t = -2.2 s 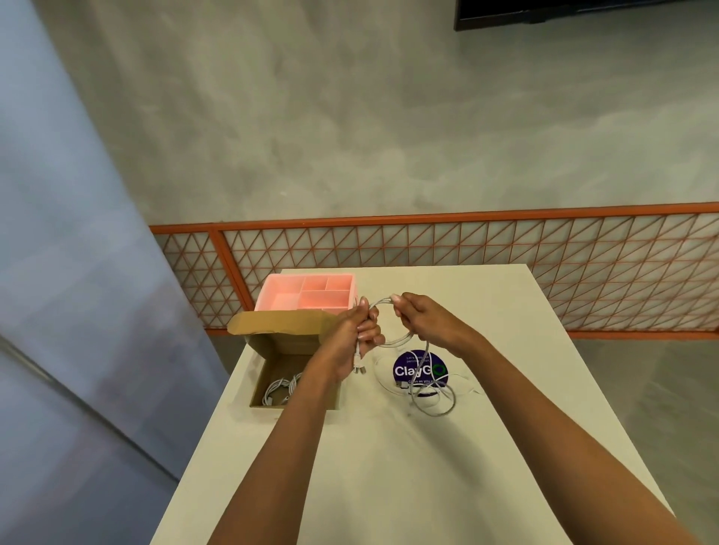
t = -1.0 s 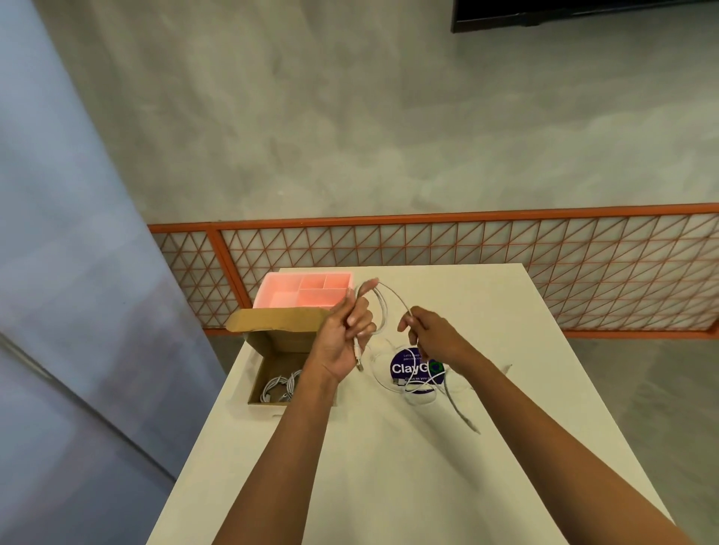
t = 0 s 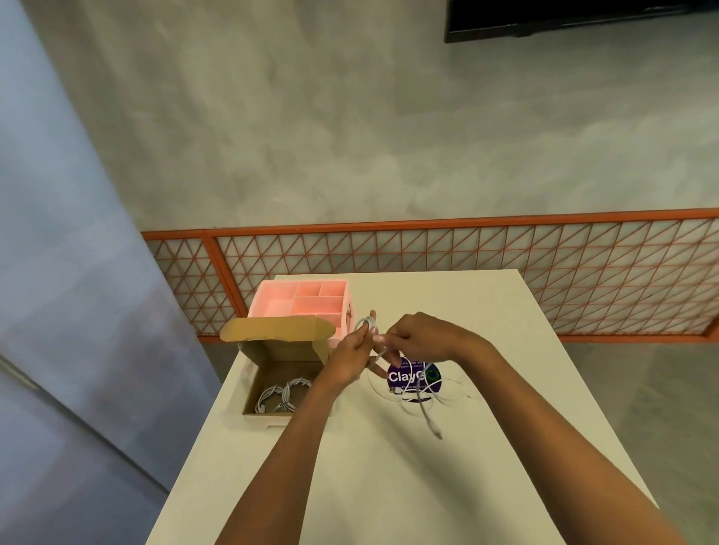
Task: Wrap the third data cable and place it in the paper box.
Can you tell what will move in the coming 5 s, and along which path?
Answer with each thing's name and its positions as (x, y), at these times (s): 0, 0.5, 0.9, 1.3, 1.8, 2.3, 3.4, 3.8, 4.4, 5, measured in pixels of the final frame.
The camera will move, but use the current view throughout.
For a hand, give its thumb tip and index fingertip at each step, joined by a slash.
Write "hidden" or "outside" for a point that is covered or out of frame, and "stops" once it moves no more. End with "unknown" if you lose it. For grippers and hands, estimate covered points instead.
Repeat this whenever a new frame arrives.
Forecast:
white data cable: (375, 339) (388, 342) (396, 342) (385, 331) (390, 328) (383, 317) (383, 340) (373, 340) stops
left hand: (379, 327)/(383, 318) (378, 323)/(405, 324) (381, 316)/(375, 337) (365, 308)/(369, 328) (373, 301)/(382, 326) (354, 290)/(359, 312) (369, 311)/(366, 336) (359, 311)/(359, 334) (359, 314)/(366, 333) (357, 304)/(362, 332)
right hand: (374, 334)/(397, 362) (389, 294)/(399, 310) (398, 302)/(393, 318) (394, 306)/(398, 332) (400, 297)/(403, 326) (417, 316)/(405, 328) (379, 332)/(373, 343) (388, 328)/(387, 332) (405, 269)/(397, 278) (378, 329)/(391, 325)

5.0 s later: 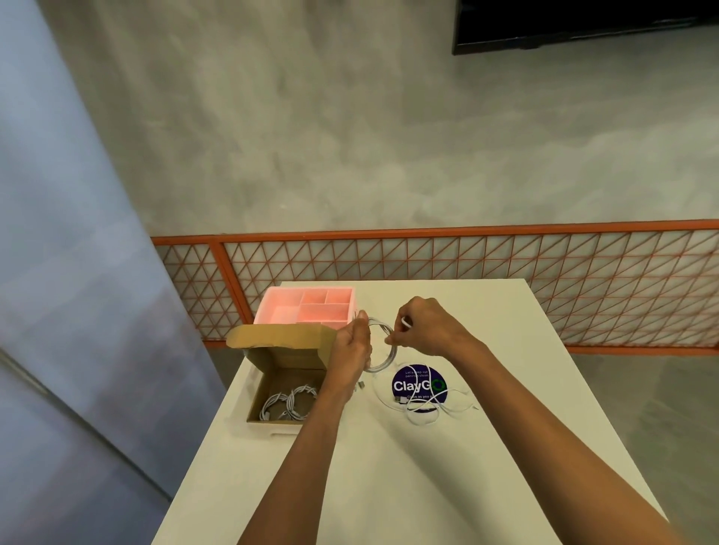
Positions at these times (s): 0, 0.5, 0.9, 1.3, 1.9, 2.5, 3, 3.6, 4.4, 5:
white data cable: (381, 344) (382, 342) (381, 348) (367, 338) (380, 338) (372, 339) (366, 340) (371, 339) (365, 333) (383, 332)
left hand: (364, 313)/(368, 340) (366, 312)/(370, 337) (390, 327)/(389, 327) (365, 316)/(368, 314) (380, 315)/(381, 313) (373, 317)/(370, 318) (366, 314)/(363, 315) (373, 316)/(371, 319) (364, 310)/(362, 313) (366, 316)/(366, 321)
right hand: (384, 338)/(398, 334) (393, 321)/(392, 328) (400, 323)/(400, 333) (446, 295)/(427, 301) (408, 309)/(402, 308) (384, 342)/(392, 344) (391, 326)/(386, 340) (392, 330)/(385, 348) (416, 311)/(412, 332) (432, 284)/(425, 299)

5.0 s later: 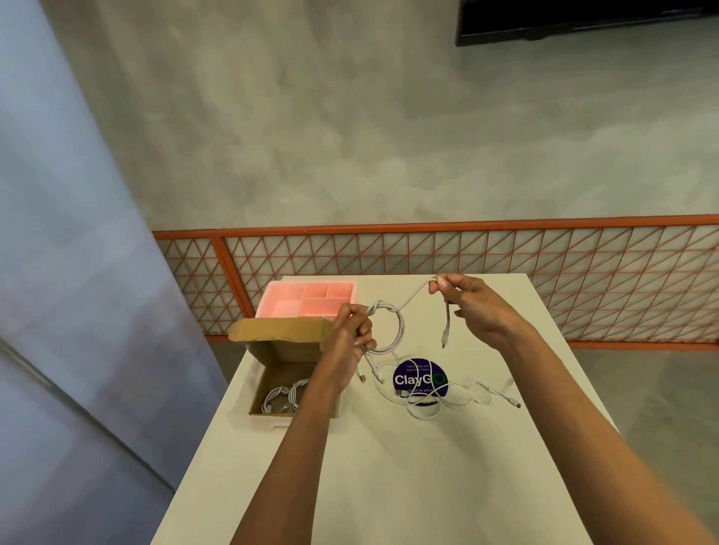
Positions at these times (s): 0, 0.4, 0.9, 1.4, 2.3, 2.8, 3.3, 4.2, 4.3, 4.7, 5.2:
white data cable: (385, 326) (385, 330) (387, 331) (373, 330) (361, 333) (364, 335) (367, 333) (372, 327) (375, 327) (367, 326) (376, 328)
left hand: (367, 310)/(367, 315) (391, 316)/(388, 301) (395, 318)/(390, 306) (380, 312)/(372, 303) (369, 315)/(359, 309) (368, 317)/(359, 313) (379, 320)/(366, 309) (380, 309)/(364, 307) (383, 311)/(369, 306) (383, 316)/(376, 301) (393, 316)/(382, 303)
right hand: (435, 278)/(427, 293) (437, 274)/(424, 289) (399, 316)/(390, 316) (377, 336)/(374, 318) (396, 349)/(383, 353) (383, 324)/(377, 336) (392, 319)/(381, 330) (413, 293)/(401, 314) (416, 291)/(404, 313) (414, 306)/(404, 315) (415, 305)/(404, 304)

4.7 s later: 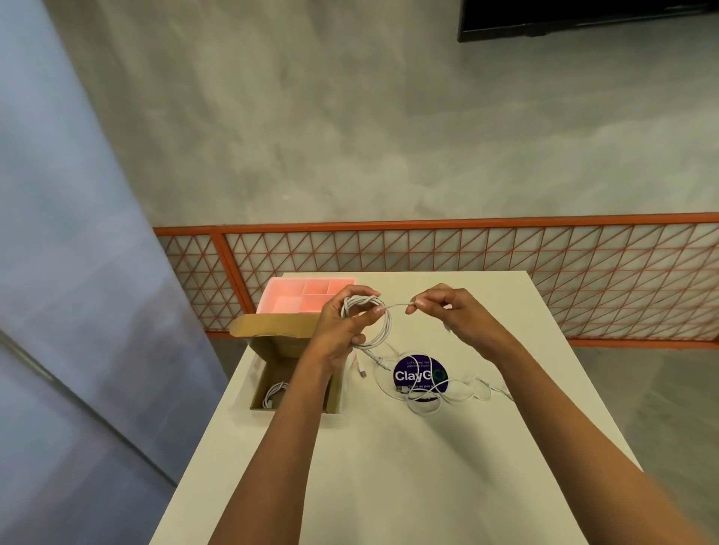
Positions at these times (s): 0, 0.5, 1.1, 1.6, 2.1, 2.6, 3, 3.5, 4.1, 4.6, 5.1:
white data cable: (368, 321) (378, 323) (376, 324) (377, 325) (371, 330) (379, 325) (379, 324) (378, 323) (401, 309) stops
left hand: (385, 312)/(378, 297) (394, 312)/(384, 299) (389, 308)/(380, 298) (389, 309)/(386, 306) (379, 311)/(377, 310) (394, 313)/(382, 303) (396, 314)/(378, 301) (396, 310)/(379, 300) (394, 312)/(389, 317) (389, 303)/(385, 302) (398, 308)/(394, 308)
right hand: (415, 301)/(405, 311) (416, 301)/(405, 300) (396, 312)/(388, 315) (393, 328)/(403, 331) (397, 329)/(400, 344) (420, 310)/(415, 320) (415, 316)/(410, 317) (394, 320)/(392, 321) (417, 309)/(414, 314) (411, 316)/(402, 319) (408, 327)/(402, 332)

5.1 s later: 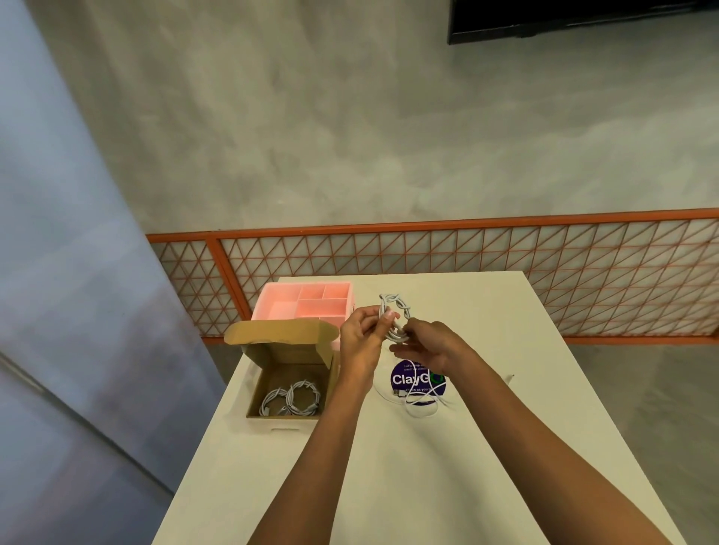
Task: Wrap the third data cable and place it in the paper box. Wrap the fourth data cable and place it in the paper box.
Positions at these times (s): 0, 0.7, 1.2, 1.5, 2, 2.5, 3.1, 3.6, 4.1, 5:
white data cable: (394, 318) (387, 330) (383, 327) (385, 327) (375, 328) (376, 354) (320, 397) (278, 378) (283, 381) (288, 381)
kinked white data cable: (439, 398) (439, 398) (439, 398) (439, 398) (439, 398) (439, 398) (439, 398) (439, 398) (439, 398) (462, 387)
left hand: (392, 313)/(388, 312) (375, 326)/(376, 322) (369, 327)/(373, 319) (371, 327)/(372, 320) (359, 326)/(364, 317) (356, 341)/(364, 343) (298, 385)/(303, 385) (252, 411)/(227, 397) (247, 415)/(237, 402) (369, 383)/(371, 379)
right hand: (403, 331)/(397, 336) (393, 334)/(397, 321) (390, 324)/(382, 334) (390, 325)/(394, 321) (389, 315)/(382, 322) (392, 343)/(381, 348) (336, 403)/(338, 397) (292, 381)/(292, 383) (297, 373)/(308, 380) (410, 376)/(411, 384)

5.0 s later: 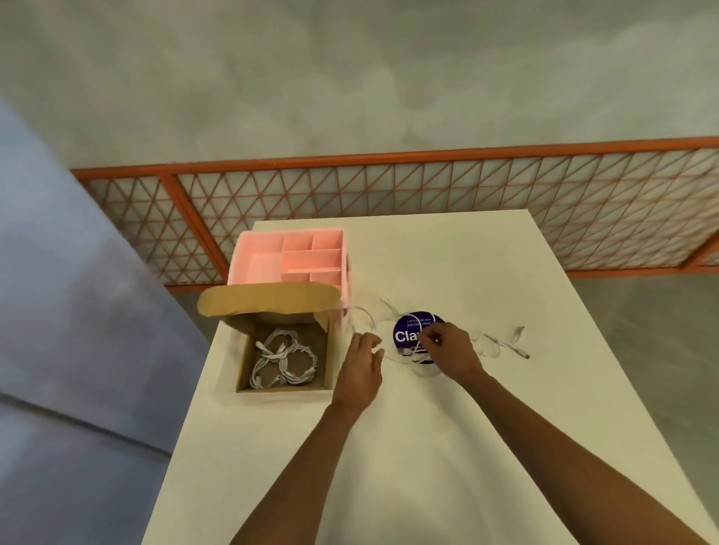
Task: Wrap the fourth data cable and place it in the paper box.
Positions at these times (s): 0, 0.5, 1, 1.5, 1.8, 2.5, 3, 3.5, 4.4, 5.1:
kinked white data cable: (476, 343) (448, 342) (461, 332) (465, 332) (486, 307) (487, 338) (509, 326) (493, 307) (408, 270) (407, 334)
left hand: (379, 347)/(381, 341) (395, 321)/(389, 312) (432, 305)/(412, 292) (442, 326)/(434, 328) (426, 312)/(436, 342) (389, 264)/(403, 250) (397, 291)/(420, 296) (406, 289)/(418, 307) (401, 281)/(401, 289) (378, 264)/(393, 252)
right hand: (424, 337)/(424, 345) (443, 311)/(440, 314) (430, 287)/(427, 286) (452, 279)/(447, 284) (474, 249)/(468, 257) (434, 313)/(436, 324) (428, 318)/(437, 318) (428, 280)/(439, 292) (429, 258)/(424, 280) (397, 330)/(409, 359)

